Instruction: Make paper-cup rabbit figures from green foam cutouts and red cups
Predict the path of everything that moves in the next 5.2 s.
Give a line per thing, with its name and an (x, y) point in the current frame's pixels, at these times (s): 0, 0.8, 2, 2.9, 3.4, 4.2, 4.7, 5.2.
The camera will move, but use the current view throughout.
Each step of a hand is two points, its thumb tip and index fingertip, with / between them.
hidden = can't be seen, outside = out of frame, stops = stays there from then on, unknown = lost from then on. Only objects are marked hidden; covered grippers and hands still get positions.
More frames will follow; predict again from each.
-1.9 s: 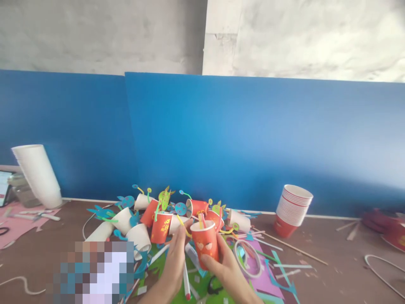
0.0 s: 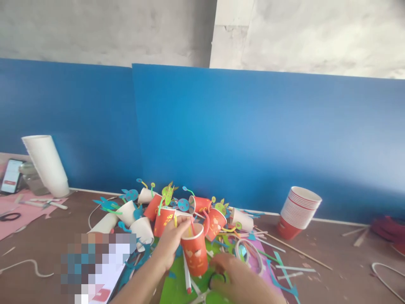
red paper cup with yellow and pink strips: (195, 249) (198, 252) (207, 253) (196, 235) (193, 226) (188, 221) (186, 219) (189, 222)
black-handled scissors: (207, 292) (207, 292) (207, 292) (207, 292) (207, 292) (203, 301) (221, 252) (224, 264)
right hand: (214, 273)/(209, 269) (200, 272)/(203, 239) (213, 231)/(209, 236) (229, 227)/(223, 221) unknown

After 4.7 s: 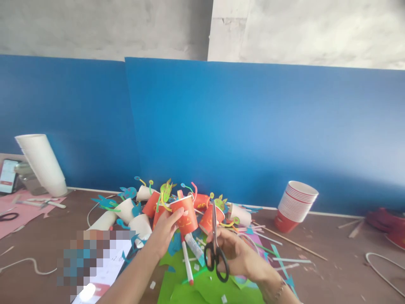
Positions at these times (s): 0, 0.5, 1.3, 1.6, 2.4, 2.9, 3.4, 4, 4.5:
red paper cup with yellow and pink strips: (184, 215) (187, 218) (199, 233) (200, 235) (187, 223) (187, 229) (179, 226) (180, 226) (177, 229)
black-handled scissors: (215, 247) (221, 258) (215, 264) (216, 265) (204, 293) (205, 299) (204, 297) (214, 254) (224, 242)
left hand: (184, 207)/(186, 203) (192, 214)/(191, 205) (203, 232)/(199, 216) (204, 236)/(200, 217) (191, 221)/(174, 202) (185, 223)/(180, 199) (181, 218)/(182, 205) (182, 216)/(182, 204) (177, 216)/(180, 211)
right hand: (216, 274)/(211, 245) (235, 271)/(221, 262) (219, 284)/(212, 269) (219, 286)/(226, 281) outside/(214, 298) (248, 243)/(239, 242) outside/(209, 289) (232, 269)/(221, 259) outside/(188, 292)

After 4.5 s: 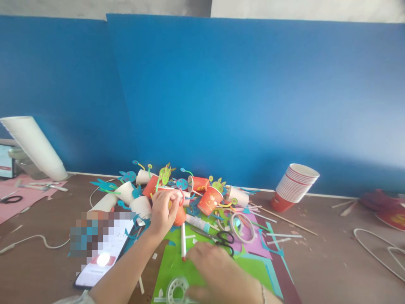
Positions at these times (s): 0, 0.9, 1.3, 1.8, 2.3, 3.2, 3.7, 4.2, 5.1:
small clear tape roll: (178, 292) (217, 232) (213, 240) (210, 239) (206, 259) stops
white marker with red end: (184, 241) (184, 241) (184, 241) (184, 241) (184, 241) (197, 223) (198, 227) (207, 230) (228, 202)
left hand: (176, 197)/(179, 193) (215, 282)/(215, 279) (215, 296)/(214, 280) (194, 256)/(203, 256) (197, 261)/(203, 243) (186, 253)/(198, 237) (193, 232)/(199, 233) (199, 240)/(203, 236) (211, 285)/(207, 254)
right hand: (191, 285)/(187, 261) (220, 223)/(212, 227) (216, 232)/(208, 236) (210, 247)/(207, 229) (212, 275)/(198, 241) (213, 230)/(201, 230) (198, 248)/(193, 213) (204, 230)/(196, 230) (231, 197)/(224, 200)

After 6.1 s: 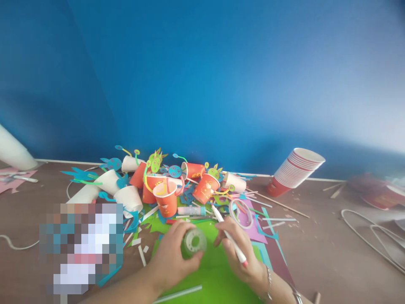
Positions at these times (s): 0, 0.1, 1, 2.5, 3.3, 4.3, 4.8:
small clear tape roll: (195, 242) (189, 232) (189, 232) (203, 256) (201, 256) stops
white marker with red end: (229, 236) (224, 240) (225, 241) (235, 240) (220, 270) (214, 279) (206, 237)
left hand: (197, 251)/(196, 233) (192, 235)/(190, 226) (193, 234)/(190, 226) (199, 273)/(205, 247) (201, 270)/(205, 250) (201, 274)/(204, 248) (205, 278)/(201, 248)
right hand: (222, 238)/(214, 232) (216, 241)/(212, 244) (215, 239)/(212, 243) (230, 235)/(230, 241) (217, 270)/(212, 268) (211, 271)/(206, 273) (207, 244)/(207, 247)

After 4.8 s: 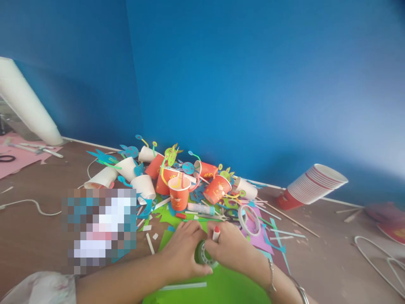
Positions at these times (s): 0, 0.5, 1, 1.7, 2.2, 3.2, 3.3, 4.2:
small clear tape roll: (206, 253) (208, 253) (206, 252) (215, 254) (219, 255) stops
white marker with red end: (216, 236) (225, 245) (226, 265) (239, 234) (238, 235) (253, 251) (252, 252) (253, 262)
left hand: (209, 274)/(208, 245) (209, 274)/(207, 246) (207, 269)/(209, 245) (216, 273)/(216, 248) (217, 271)/(221, 248) (217, 275)/(221, 247) stops
right hand: (215, 243)/(216, 245) (219, 248)/(220, 252) (221, 262)/(218, 264) (236, 229)/(230, 229) (235, 231)/(228, 230) (249, 234)/(249, 251) (244, 236)/(249, 256) (239, 252)/(240, 262)

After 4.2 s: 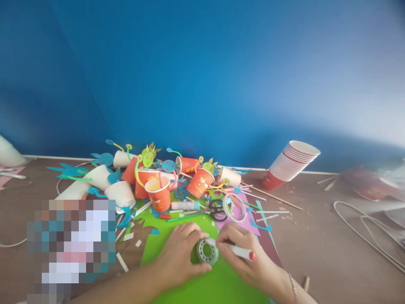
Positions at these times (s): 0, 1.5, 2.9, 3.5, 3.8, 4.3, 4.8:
small clear tape roll: (207, 251) (202, 250) (201, 251) (206, 250) (206, 249) (186, 229) (185, 236)
white marker with red end: (234, 250) (215, 262) (209, 252) (218, 235) (223, 216) (223, 226) (221, 232)
left hand: (206, 271)/(208, 240) (208, 267)/(206, 244) (206, 266)/(203, 246) (209, 272)/(207, 241) (207, 270)/(207, 242) (188, 238)/(190, 221) (183, 247)/(188, 225)
right hand: (220, 243)/(223, 253) (215, 255)/(212, 254) (210, 248)/(208, 248) (214, 230)/(218, 234) (228, 207)/(225, 215) (223, 218)/(219, 224) (217, 221)/(214, 231)

